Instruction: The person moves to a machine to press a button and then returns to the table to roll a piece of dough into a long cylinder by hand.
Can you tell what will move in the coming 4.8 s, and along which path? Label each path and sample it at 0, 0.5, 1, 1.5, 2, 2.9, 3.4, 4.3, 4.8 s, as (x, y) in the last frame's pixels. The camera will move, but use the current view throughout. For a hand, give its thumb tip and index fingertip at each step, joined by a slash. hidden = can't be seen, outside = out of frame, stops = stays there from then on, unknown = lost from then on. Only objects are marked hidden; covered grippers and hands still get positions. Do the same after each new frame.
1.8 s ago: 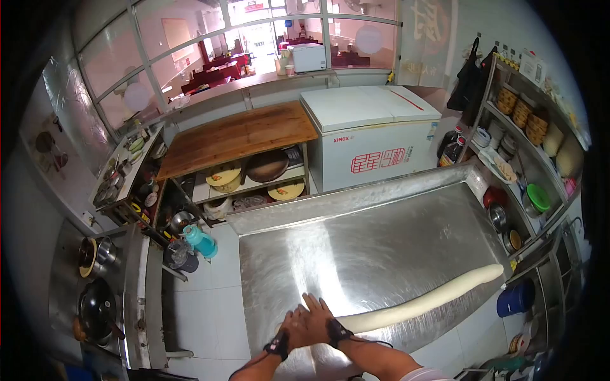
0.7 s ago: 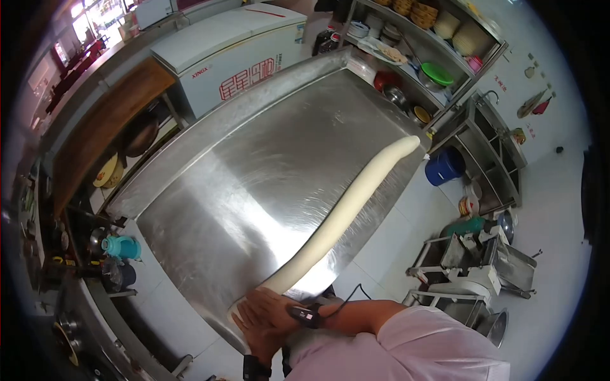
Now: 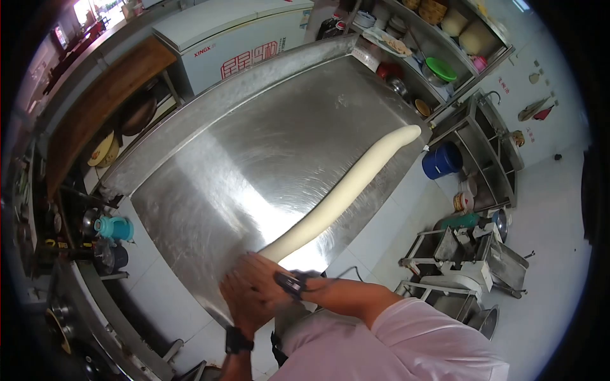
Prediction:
long roll of pale dough: (327, 212) (333, 197) (347, 185) (329, 175) (328, 178) (346, 172) (342, 161) (372, 157) (373, 147)
left hand: (274, 296)/(243, 271) (313, 238)/(293, 215) (336, 212)/(323, 196) (317, 178)/(306, 180) (327, 168)/(313, 173) (361, 174)/(349, 162) (352, 146)/(341, 148) (388, 168)/(376, 152) (397, 148)/(382, 139)
right hand: (246, 294)/(237, 269) (323, 211)/(319, 190) (336, 210)/(328, 193) (312, 173)/(305, 160) (322, 176)/(312, 164) (357, 175)/(348, 157) (350, 142)/(345, 132) (393, 154)/(387, 144) (391, 153)/(386, 135)

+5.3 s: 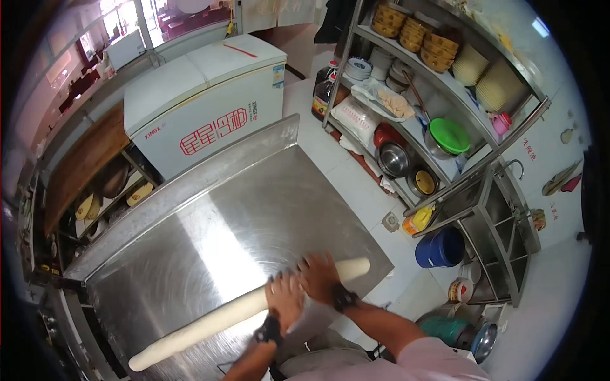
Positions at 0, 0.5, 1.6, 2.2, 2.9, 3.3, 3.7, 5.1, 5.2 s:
long roll of pale dough: (253, 304) (244, 299) (263, 304) (269, 306) (271, 304) (246, 300) (275, 308) (249, 321) (247, 326)
left hand: (301, 292)/(295, 275) (306, 248)/(296, 250) (345, 280)/(329, 256) (357, 276)/(346, 256) (358, 262)/(351, 243) (358, 239)/(339, 214) (355, 302)/(332, 281) (352, 313)/(339, 292) (310, 324)/(288, 307)
right hand: (301, 279)/(303, 266) (308, 245)/(305, 235) (339, 273)/(334, 259) (351, 273)/(349, 252) (354, 264)/(351, 242) (338, 229)/(332, 214) (372, 289)/(366, 264) (361, 297)/(349, 274) (356, 293)/(344, 271)

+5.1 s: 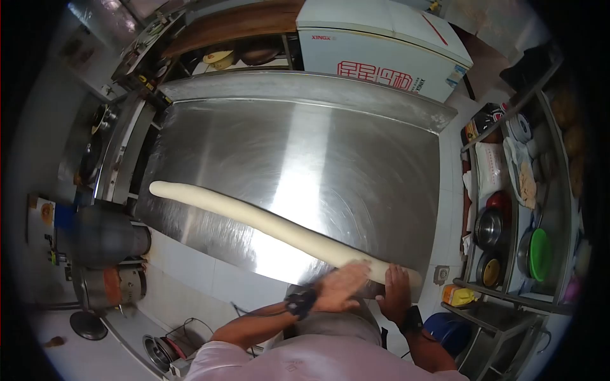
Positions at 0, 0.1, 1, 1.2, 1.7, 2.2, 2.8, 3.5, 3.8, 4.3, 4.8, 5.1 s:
long roll of pale dough: (281, 229) (276, 230) (230, 205) (221, 209) (207, 201) (196, 192) (215, 200) (247, 211) (237, 213) (226, 197) (264, 200) (269, 225)
left hand: (358, 300)/(369, 274) (322, 275)/(324, 245) (224, 185)/(222, 163) (190, 207)/(191, 187) (189, 184)/(193, 164) (179, 176)/(178, 157) (179, 182)/(181, 161) (171, 169)/(176, 167) (162, 200)/(164, 191) (183, 185)/(187, 172) (202, 174)/(206, 169) (256, 239)/(255, 211)
right hand: (375, 297)/(387, 270) (375, 291)/(387, 264) (255, 200)/(262, 177) (243, 216)/(248, 193) (188, 195)/(194, 175) (183, 179)/(189, 163) (180, 183)/(187, 170) (165, 189)/(177, 178) (161, 208)/(167, 193) (186, 178)/(193, 171) (242, 188)/(261, 178) (266, 238)/(276, 221)

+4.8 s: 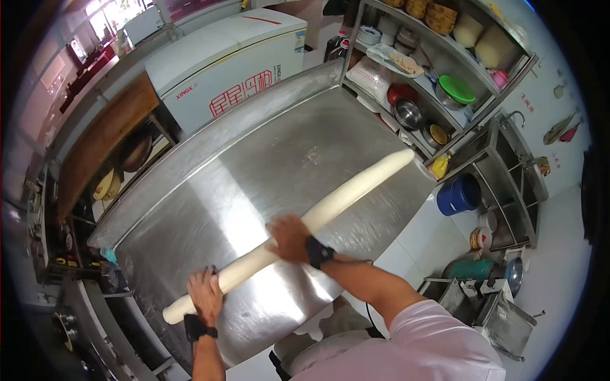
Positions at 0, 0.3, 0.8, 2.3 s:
long roll of pale dough: (291, 236) (320, 244) (328, 246) (338, 214)
left hand: (218, 276)/(213, 270) (321, 266)/(298, 249) (353, 254)/(344, 233) (374, 171)/(353, 157)
right hand: (267, 246)/(269, 225) (331, 253)/(324, 234) (359, 234)/(351, 216) (369, 171)/(362, 153)

